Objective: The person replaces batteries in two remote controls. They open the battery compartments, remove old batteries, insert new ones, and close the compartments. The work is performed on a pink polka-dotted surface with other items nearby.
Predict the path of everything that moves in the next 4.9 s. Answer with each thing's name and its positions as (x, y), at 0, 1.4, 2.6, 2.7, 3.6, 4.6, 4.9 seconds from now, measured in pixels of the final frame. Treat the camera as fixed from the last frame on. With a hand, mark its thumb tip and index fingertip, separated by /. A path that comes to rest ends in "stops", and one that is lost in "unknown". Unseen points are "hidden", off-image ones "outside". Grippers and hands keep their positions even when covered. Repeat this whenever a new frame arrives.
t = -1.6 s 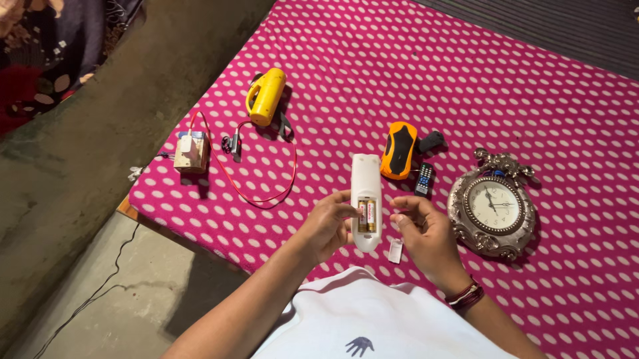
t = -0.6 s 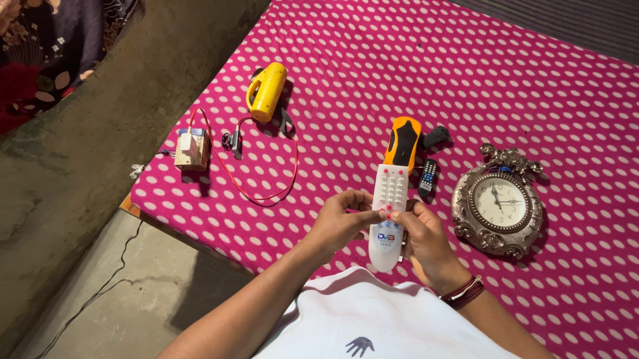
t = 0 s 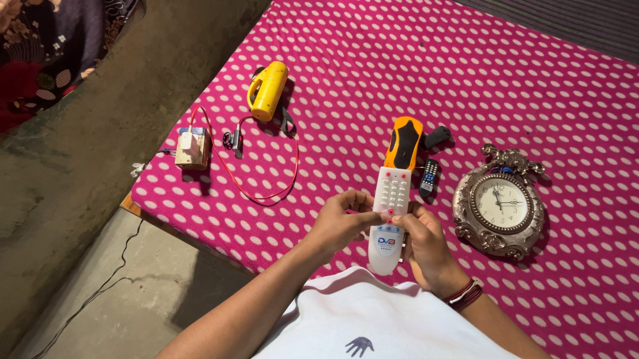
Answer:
white remote control: (388, 219) (386, 226) (387, 202) (377, 197) (382, 195) (373, 187) (376, 191)
gold and white battery: hidden hidden hidden hidden (376, 215) (368, 204) (369, 208)
gold and white battery: hidden hidden hidden hidden (384, 217) (377, 204) (378, 209)
left hand: (384, 217)/(378, 211) (379, 222)/(372, 217) (382, 212)/(373, 204) (372, 203)/(383, 207) (372, 207)/(386, 206) (367, 193)/(378, 196) (368, 196)/(380, 195)
right hand: (395, 217)/(387, 209) (394, 225)/(386, 217) (404, 214)/(392, 199) (407, 212)/(395, 198) (397, 225)/(392, 201) (383, 213)/(382, 192) (385, 219)/(383, 189)

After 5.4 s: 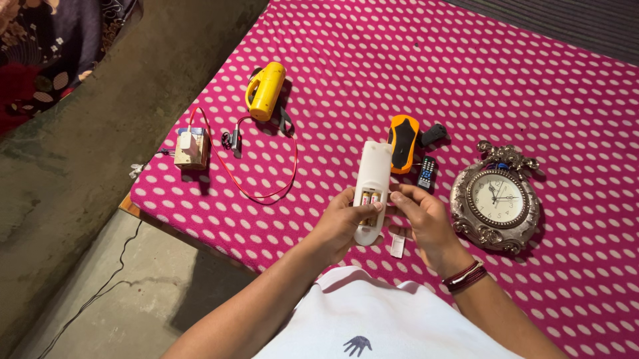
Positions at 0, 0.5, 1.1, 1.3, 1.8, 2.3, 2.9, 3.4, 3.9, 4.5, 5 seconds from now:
white remote control: (372, 192) (379, 197) (368, 186) (371, 187) (376, 180) (377, 189) (378, 198) (381, 198) (369, 195) (375, 195) (388, 207)
gold and white battery: (365, 203) (371, 208) (364, 199) (366, 200) (366, 205) (371, 216) (373, 221) (372, 227) (366, 216) (370, 215) (369, 223)
gold and white battery: (375, 204) (380, 210) (372, 199) (374, 200) (374, 205) (380, 216) (383, 212) (381, 228) (374, 215) (377, 213) (377, 226)
left hand: (377, 204)/(375, 196) (384, 215)/(379, 201) (378, 204)/(373, 190) (379, 207)/(373, 189) (374, 187)/(379, 181) (383, 203)/(378, 194) (377, 208)/(379, 204) (384, 206)/(382, 204) (373, 193)/(373, 199) (378, 191)/(374, 198) (381, 204)/(389, 200)
right hand: (397, 196)/(388, 193) (390, 198)/(381, 201) (392, 221)/(379, 188) (386, 219)/(381, 193) (388, 207)/(385, 188) (385, 216)/(383, 201) (383, 220)/(392, 187) (385, 218)/(385, 200) (377, 229)/(380, 190) (375, 226)/(384, 203) (425, 178)/(417, 171)

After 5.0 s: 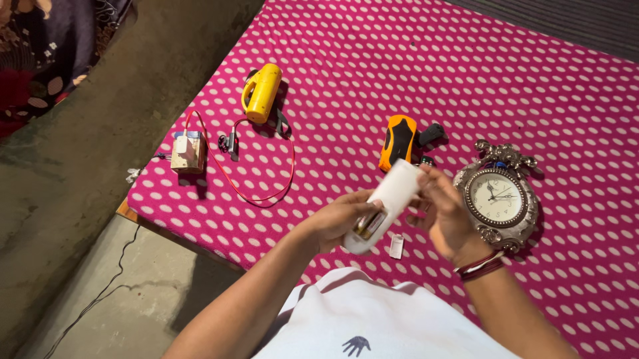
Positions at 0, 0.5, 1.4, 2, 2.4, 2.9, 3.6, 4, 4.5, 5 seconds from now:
white remote control: (384, 206) (376, 211) (357, 172) (357, 171) (356, 183) (367, 178) (396, 182) (417, 232) (423, 235) (374, 196)
gold and white battery: (365, 222) (352, 203) (334, 179) (330, 181) (331, 186) (328, 189) (327, 191) (318, 218) (329, 187) (329, 187)
gold and white battery: (373, 225) (358, 200) hidden hidden hidden hidden (379, 166) (401, 215) (408, 219) hidden
left hand: (377, 204)/(385, 199) (334, 151)/(344, 165) (329, 160)/(349, 150) (329, 158)/(341, 157) (331, 162)/(343, 158) (341, 162)/(350, 164) (336, 185)/(344, 188) (325, 238)/(334, 239) (325, 230)/(328, 235) (346, 179)/(366, 178)
right hand: (420, 176)/(412, 169) (397, 203)/(392, 208) (370, 211)/(370, 166) (373, 213)/(377, 165) (380, 221)/(371, 163) (387, 222)/(393, 160) (423, 192)/(386, 185) (436, 235)/(411, 234) (436, 235)/(417, 235) (382, 240)/(384, 205)

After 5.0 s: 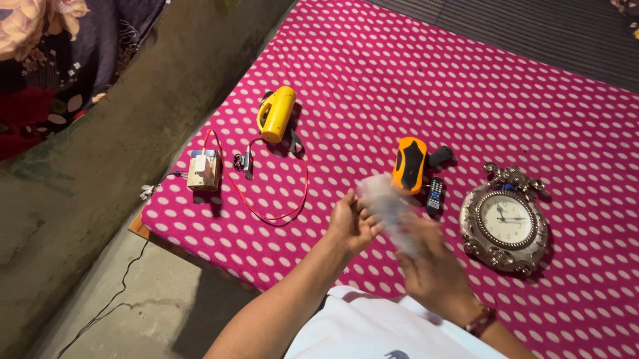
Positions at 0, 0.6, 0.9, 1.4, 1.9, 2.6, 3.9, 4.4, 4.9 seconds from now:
white remote control: (390, 213) (391, 216) (379, 210) (400, 214) (393, 198) (386, 200) (399, 215) (394, 201) (390, 208)
gold and white battery: hidden hidden hidden (384, 224) (396, 211) (390, 216) (389, 230) (384, 209) (379, 220)
left hand: (356, 195)/(377, 195) (353, 185)/(368, 184) (350, 179)/(361, 182) (377, 212)/(380, 217) (396, 228)/(380, 213) (393, 235)/(377, 216) (382, 232)/(375, 217) (393, 224)/(381, 207) (379, 222)/(371, 219)
right hand: (398, 257)/(401, 223) (391, 252)/(403, 223) (386, 251)/(392, 218) (431, 197)/(423, 204) (395, 212)/(403, 199) (391, 224)/(397, 206) (411, 203)/(406, 200) (409, 197)/(405, 190) (401, 202)/(403, 194)

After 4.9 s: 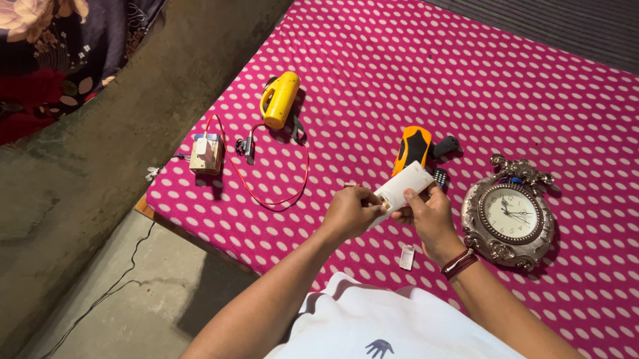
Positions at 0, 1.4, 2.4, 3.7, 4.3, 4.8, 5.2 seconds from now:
white remote control: (396, 194) (390, 185) (405, 176) (409, 212) (420, 218) stops
gold and white battery: (384, 206) (382, 197) (388, 189) (363, 208) (366, 214) (381, 210) (385, 214)
left hand: (384, 208)/(376, 205) (384, 205)/(376, 202) (394, 198)/(382, 191) (364, 199)/(365, 195) (371, 202)/(373, 204) (383, 215)/(383, 207) (382, 212)/(385, 212)
right hand: (408, 189)/(410, 181) (405, 181)/(408, 174) (416, 173)/(423, 159) (428, 201)/(425, 204) (394, 211)/(402, 205) (396, 210)/(395, 204) (400, 208)/(405, 201)

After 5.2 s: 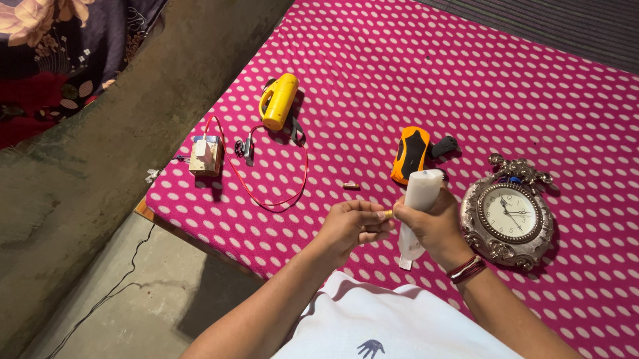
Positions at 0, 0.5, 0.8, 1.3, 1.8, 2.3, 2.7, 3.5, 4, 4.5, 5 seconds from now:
white remote control: (418, 213) (417, 218) (391, 218) (379, 222) (369, 215) (366, 233) (360, 239) (331, 222) (345, 206) (361, 211) (365, 213)
gold and white battery: (382, 214) (372, 211) (385, 209) (381, 214) (418, 206) (419, 233) (417, 239) (407, 220) (386, 211) (370, 220) (364, 220)
left hand: (379, 212)/(383, 212) (371, 211)/(378, 209) (374, 208)/(389, 211) (372, 213)/(384, 219) (372, 221)/(366, 200) (364, 235)/(356, 220) (364, 245)/(345, 225) (328, 215)/(321, 209) (339, 200)/(343, 198) (347, 197)/(364, 206) (350, 202)/(362, 202)
right hand: (397, 208)/(402, 201) (418, 194)/(423, 186) (399, 213)/(402, 192) (399, 215)/(395, 204) (437, 208)/(433, 206) (436, 223)/(424, 223) (425, 240)/(421, 236) (415, 222)/(413, 217) (400, 220)/(399, 215) (378, 235)/(377, 224) (371, 239)/(370, 230)

